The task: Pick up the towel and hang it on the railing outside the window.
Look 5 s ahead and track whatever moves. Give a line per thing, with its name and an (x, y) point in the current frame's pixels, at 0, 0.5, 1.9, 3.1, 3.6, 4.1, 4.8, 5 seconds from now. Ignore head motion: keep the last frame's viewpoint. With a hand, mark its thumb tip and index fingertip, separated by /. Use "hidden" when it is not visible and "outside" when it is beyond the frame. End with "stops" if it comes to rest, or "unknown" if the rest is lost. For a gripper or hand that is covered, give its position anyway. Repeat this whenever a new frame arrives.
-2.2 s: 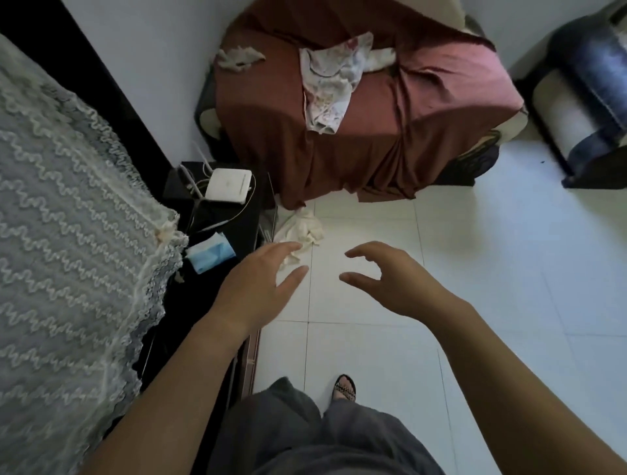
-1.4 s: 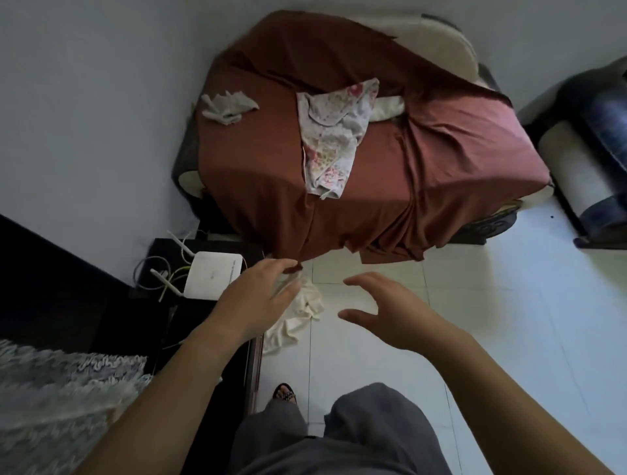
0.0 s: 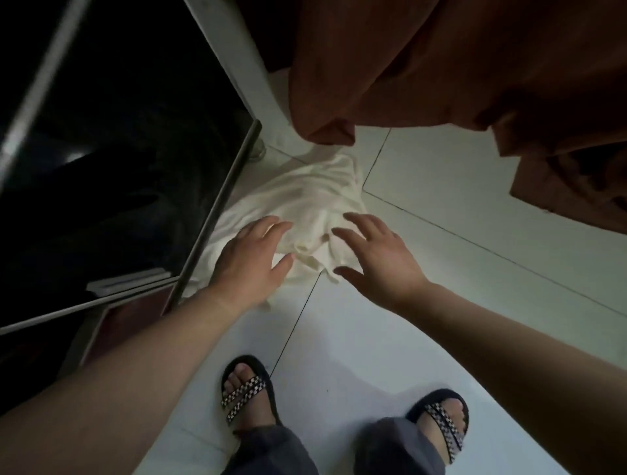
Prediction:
white towel: (299, 215) (308, 238) hidden hidden hidden hidden hidden hidden
left hand: (294, 253)/(288, 223) (308, 232)/(298, 209) unknown
right hand: (335, 267)/(334, 224) (333, 216)/(333, 200) unknown

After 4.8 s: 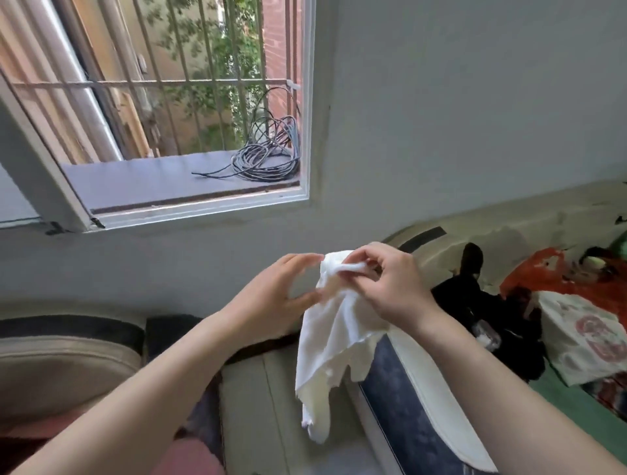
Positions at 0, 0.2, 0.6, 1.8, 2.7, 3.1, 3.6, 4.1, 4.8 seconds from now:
white towel: (335, 333) (283, 234) (240, 148) (206, 53) (164, 20) (178, 2) (192, 22) (174, 35) (173, 27)
left hand: (326, 291)/(326, 255) (274, 205)/(278, 184) (222, 128)/(224, 120) (188, 16)/(189, 14) outside outside outside outside outside/(154, 3)
right hand: (346, 272)/(346, 269) (292, 194)/(291, 187) (242, 107)/(241, 102) (204, 8)/outside outside outside outside (209, 4)/outside outside

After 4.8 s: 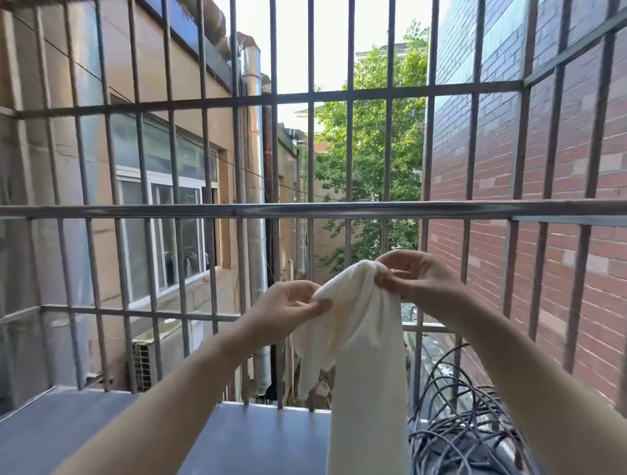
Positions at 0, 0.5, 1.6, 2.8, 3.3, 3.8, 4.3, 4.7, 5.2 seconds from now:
white towel: (362, 357) (334, 374) (367, 262) (364, 259) (368, 259) (371, 260) (378, 249) (380, 263) (378, 265)
left hand: (336, 305)/(335, 302) (332, 265)/(334, 277) (344, 156)/(348, 150) (355, 220)/(351, 193) (349, 193)/(348, 194) (357, 211)/(349, 195) (346, 165)/(348, 163) (381, 200)/(379, 201) (412, 193)/(404, 198)
right hand: (374, 280)/(369, 275) (347, 328)/(347, 300) (419, 136)/(418, 141) (377, 191)/(381, 191) (394, 180)/(397, 177) (383, 211)/(393, 201) (400, 169)/(402, 168) (394, 198)/(401, 193) (422, 184)/(423, 188)

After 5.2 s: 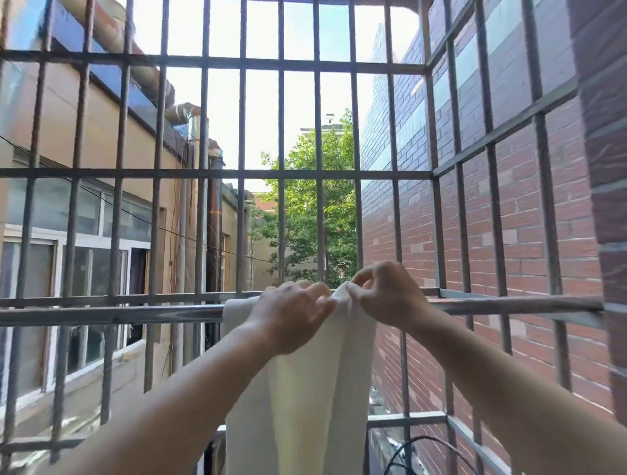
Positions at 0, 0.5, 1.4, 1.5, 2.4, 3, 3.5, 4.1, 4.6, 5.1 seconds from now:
white towel: (299, 387) (303, 382) (312, 392) (313, 394) (307, 397) (292, 373) (290, 385) (279, 397) (277, 407) (303, 399)
left hand: (334, 296)/(328, 296) (329, 288)/(318, 305) (317, 298)/(311, 311) (303, 300)/(300, 309) (245, 312)/(233, 302) (230, 276)/(225, 279) (233, 304)/(217, 300) (179, 295)/(175, 301) (255, 312)/(248, 305) (323, 307)/(296, 313)
right hand: (346, 282)/(348, 286) (374, 286)/(374, 280) (350, 319)/(356, 311) (365, 322)/(376, 315) (274, 309)/(276, 300) (284, 288)/(283, 290) (251, 312)/(260, 303) (243, 314)/(249, 300) (294, 322)/(297, 300) (391, 326)/(385, 299)

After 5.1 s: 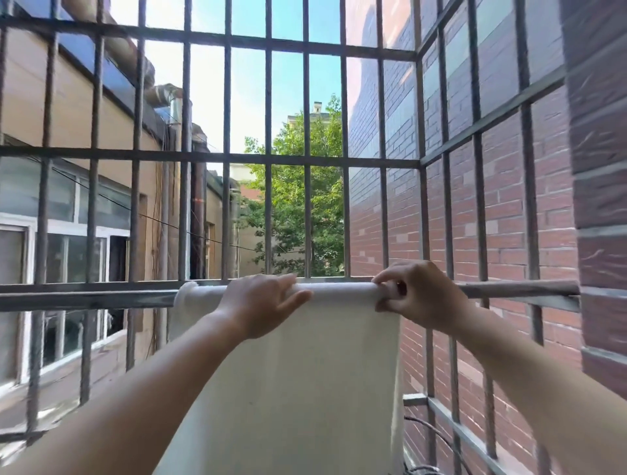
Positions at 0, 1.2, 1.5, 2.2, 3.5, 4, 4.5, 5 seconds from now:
white towel: (289, 382) (278, 386) (282, 385) (283, 392) (288, 419) (288, 419) (288, 419) hidden
left hand: (310, 291)/(283, 298) (267, 286)/(270, 286) (263, 272)/(251, 288) (260, 289)/(238, 295) outside outside unknown
right hand: (377, 310)/(372, 284) (323, 279)/(323, 265) (308, 296)/(307, 277) (303, 296)/(316, 282) outside/(241, 468) outside unknown

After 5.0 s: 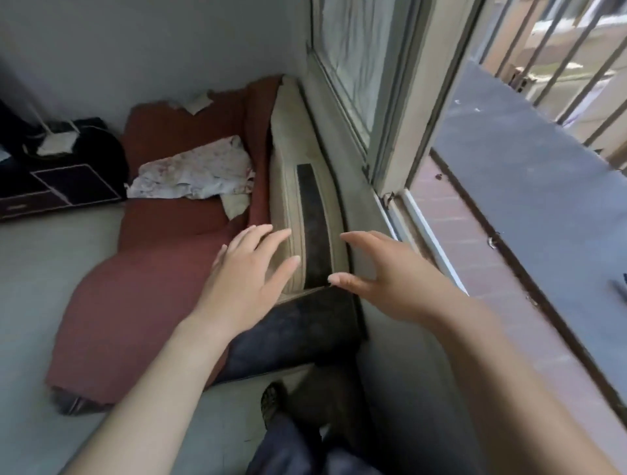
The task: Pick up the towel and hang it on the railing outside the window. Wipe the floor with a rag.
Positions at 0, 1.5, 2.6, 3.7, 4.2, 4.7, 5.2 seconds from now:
left hand: (294, 255)/(289, 227) outside outside outside outside outside outside
right hand: (326, 273)/(338, 225) outside outside outside outside outside outside

